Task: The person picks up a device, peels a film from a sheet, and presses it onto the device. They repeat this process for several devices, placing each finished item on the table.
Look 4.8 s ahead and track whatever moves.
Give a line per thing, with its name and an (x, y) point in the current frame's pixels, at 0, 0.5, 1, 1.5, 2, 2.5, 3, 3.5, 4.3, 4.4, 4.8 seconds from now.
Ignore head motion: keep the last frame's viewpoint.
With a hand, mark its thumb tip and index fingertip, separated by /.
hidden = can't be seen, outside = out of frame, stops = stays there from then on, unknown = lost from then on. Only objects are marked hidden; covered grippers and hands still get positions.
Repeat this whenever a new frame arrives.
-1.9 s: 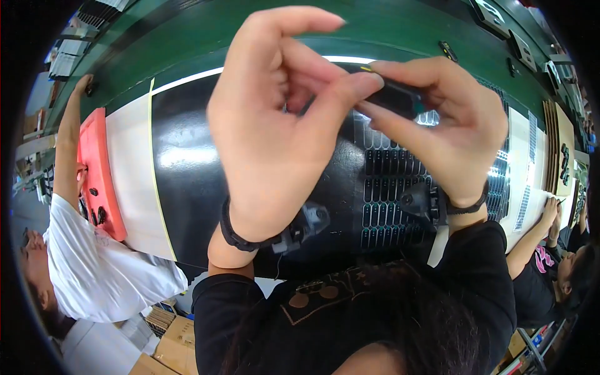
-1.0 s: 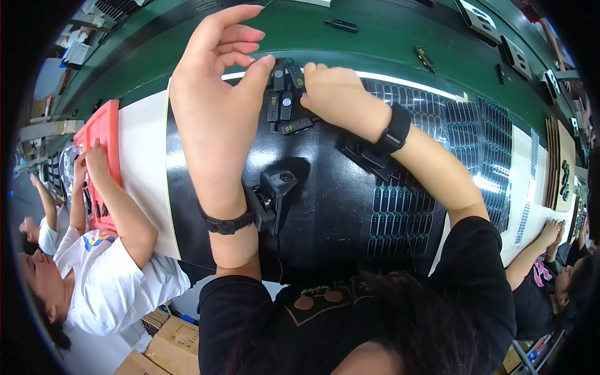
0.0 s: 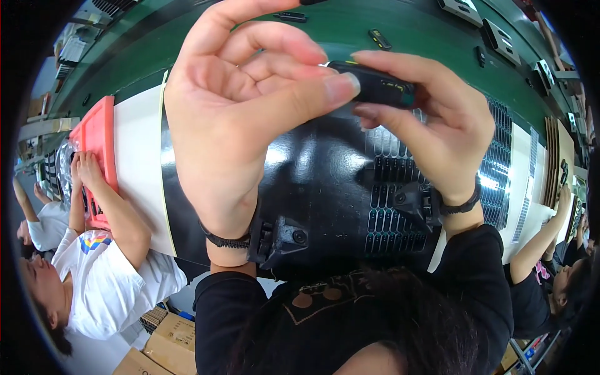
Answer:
small black device: (375, 84) (374, 86) (358, 78) (251, 34) (196, 24) stops
small black device: (380, 39) (380, 39) (380, 39) (380, 39) (353, 15) (407, 84) (399, 91) (378, 71) (262, 28) (258, 18) (258, 18)
small black device: (480, 56) (480, 56) (480, 56) (480, 56) (480, 56) (480, 56) (480, 56) (480, 56) (480, 56) outside (392, 48)
black oval film: (312, 2) outside (365, 22) (263, 25) (310, 61) (360, 75) (405, 93) (394, 82) hidden hidden hidden
left hand: (321, 92)/outside (345, 75)/outside (357, 78)/(343, 22) (260, 31)/(236, 27) (284, 52)/(274, 31) unknown
right hand: (373, 104)/(365, 60) (373, 104)/(367, 60) (380, 84)/(364, 58) (322, 19)/(305, 5) (343, 21)/(338, 13) (396, 92)/(382, 51) (395, 107)/(387, 64) (388, 102)/(377, 59) (330, 9)/outside (324, 10)/outside (379, 47)/(375, 41)

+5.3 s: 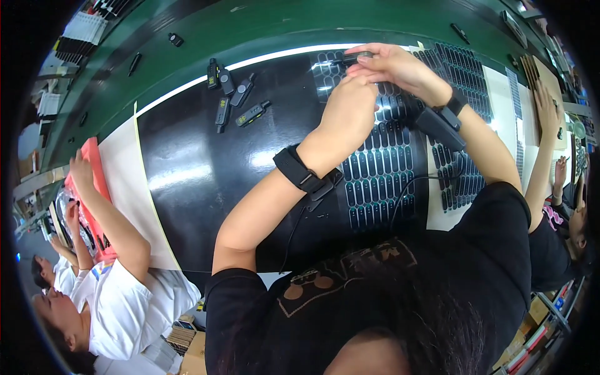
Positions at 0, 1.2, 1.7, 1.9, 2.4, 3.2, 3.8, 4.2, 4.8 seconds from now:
small black device: (364, 56) (251, 21) (232, 29) (217, 30) outside (128, 59) stops
small black device: hidden outside outside outside outside (291, 45) (288, 41) (234, 35) hidden
small black device: outside outside outside outside outside outside outside outside (265, 11)
black oval film: hidden outside outside (177, 9) (224, 51) (316, 50) (311, 42) hidden hidden
left hand: (376, 104)/(375, 94) (263, 38)/(221, 2) (269, 41)/outside (237, 40)/(200, 18) (214, 46)/(197, 47) (260, 58)/(245, 53) (269, 46)/(259, 55) (218, 40)/(209, 47) (194, 60)/(182, 40)
right hand: (359, 56)/(346, 54) (327, 69)/(316, 24) (310, 55)/(296, 26) (276, 23)/(266, 22) outside (317, 73)/(301, 27) (302, 58)/(283, 22) (247, 24)/(238, 26) (251, 16)/(258, 6)

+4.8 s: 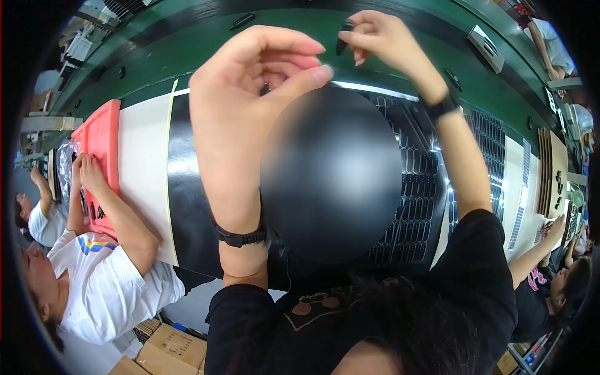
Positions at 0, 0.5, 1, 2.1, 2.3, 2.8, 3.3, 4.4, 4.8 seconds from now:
small black device: (344, 37) (407, 100) (415, 104) (360, 37) stops
small black device: (454, 79) (454, 79) (454, 79) (449, 105) (449, 109) (441, 93) (419, 120) (420, 109) (440, 129)
clear sheet of black films: (412, 183) (412, 183) (412, 183) (412, 183) (412, 183) (398, 166) (382, 181) stops
black oval film: hidden hidden hidden hidden hidden hidden hidden (417, 62) (423, 77)
black oval film: hidden hidden hidden hidden hidden hidden hidden (363, 11) (372, 20)
left hand: (317, 72)/(313, 44) (372, 85)/(351, 51) (377, 79)/(367, 62) (435, 152)/(434, 150) (439, 154)/(439, 152) (429, 143)/(431, 136) (445, 190)/(456, 186) (405, 111)/(351, 30) (408, 119)/(356, 32)
right hand: (341, 41)/(346, 32) (402, 122)/(410, 80) (412, 126)/(423, 84) (454, 90)/(440, 99) (453, 101)/(438, 108) (458, 92)/(437, 87) (426, 112)/(410, 118) (417, 126)/(422, 99) (425, 148)/(432, 118)

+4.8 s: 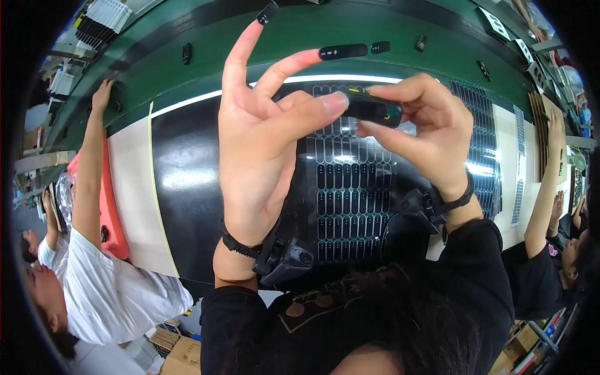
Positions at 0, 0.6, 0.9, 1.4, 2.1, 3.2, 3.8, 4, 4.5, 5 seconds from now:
small black device: (370, 105) (373, 111) (373, 113) (369, 107) (106, 99) stops
small black device: (421, 42) (421, 42) (421, 42) (421, 42) (421, 42) (275, 34) (329, 77) (333, 82) (336, 89) (343, 91)
black oval film: (343, 52) (347, 51) (347, 53) (334, 59) (279, 80) (252, 82) (333, 84) (339, 86) (344, 92) (352, 95)
black oval film: (268, 12) (265, 13) (261, 15) (238, 20) (217, 27) hidden (214, 27) (223, 29) (232, 26) hidden
left hand: (327, 103)/(267, 28) (347, 98)/(266, 26) (350, 105)/(266, 25) (347, 97)/(282, 26) (257, 72)/(206, 41) (231, 78)/(146, 44) (275, 78)/(228, 40) (282, 80)/(237, 43) (291, 98)/(248, 49) (312, 118)/(270, 62)
right hand: (372, 129)/(374, 95) (365, 131)/(373, 95) (376, 135)/(375, 98) (368, 122)/(365, 95) (341, 85)/(332, 86) (284, 40)/(276, 27) (342, 95)/(334, 54) (343, 104)/(336, 60) (342, 113)/(335, 71) (343, 114)/(340, 72)

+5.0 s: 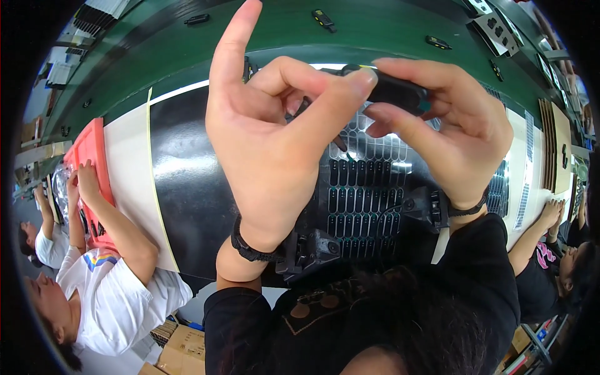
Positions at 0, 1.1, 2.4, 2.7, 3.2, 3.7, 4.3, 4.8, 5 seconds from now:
small black device: (392, 90) hidden (230, 46) (230, 46) (230, 46) (230, 46) (230, 46) hidden hidden
small black device: (324, 21) (324, 21) (352, 110) (358, 138) (356, 94) (322, 37) (186, 62) stops
black oval film: hidden hidden hidden hidden hidden hidden (219, 59) (166, 48) (127, 65)
left hand: (351, 115)/(300, 47) (215, 59)/(180, 31) (281, 109)/(225, 42) (295, 121)/(248, 59) (282, 89)/(246, 41) (264, 59)/(239, 36) (191, 52)/(191, 58) (164, 61)/(150, 46) (158, 83)/(127, 58)
right hand: (384, 114)/(385, 68) (260, 19)/(281, 11) (340, 126)/(327, 77) (343, 143)/(332, 101) (349, 119)/(337, 75) (326, 46)/(318, 22) (295, 62)/(294, 59) (269, 78)/(270, 74) (212, 71)/(209, 61)

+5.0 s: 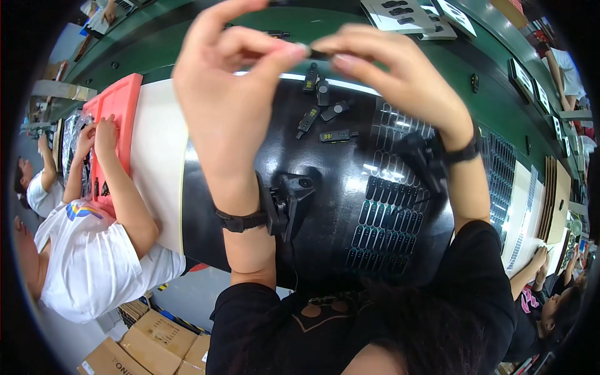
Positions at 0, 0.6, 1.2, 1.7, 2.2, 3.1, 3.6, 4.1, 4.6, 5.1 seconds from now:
small black device: (277, 35) (269, 20) (337, 19) (517, 125) (541, 172) (512, 129) (360, 29) (343, 25) stops
small black device: (474, 82) (474, 82) (474, 82) (474, 82) (474, 82) (474, 82) (437, 50) (399, 26) (363, 10) (456, 130)
black oval film: (271, 13) (161, 15) outside (387, 9) (399, 21) (413, 35) (367, 87) (311, 51) (319, 47) (463, 153)
left hand: (299, 47)/(268, 7) (169, 48)/(142, 34) (298, 48)/outside (422, 85)/(375, 16) (450, 111)/(412, 39) (381, 73)/(370, 33) (363, 71)/(341, 59) (301, 43)/(292, 27) (282, 47)/(272, 28) (429, 134)/(431, 118)
right hand: (335, 62)/(328, 53) (267, 36)/(275, 23) (338, 20)/(337, 19) (436, 117)/(441, 79) (443, 141)/(459, 106) (429, 111)/(429, 79) (352, 32)/(347, 21) (324, 28)/(329, 18) (346, 20)/(348, 12) (446, 143)/(454, 107)

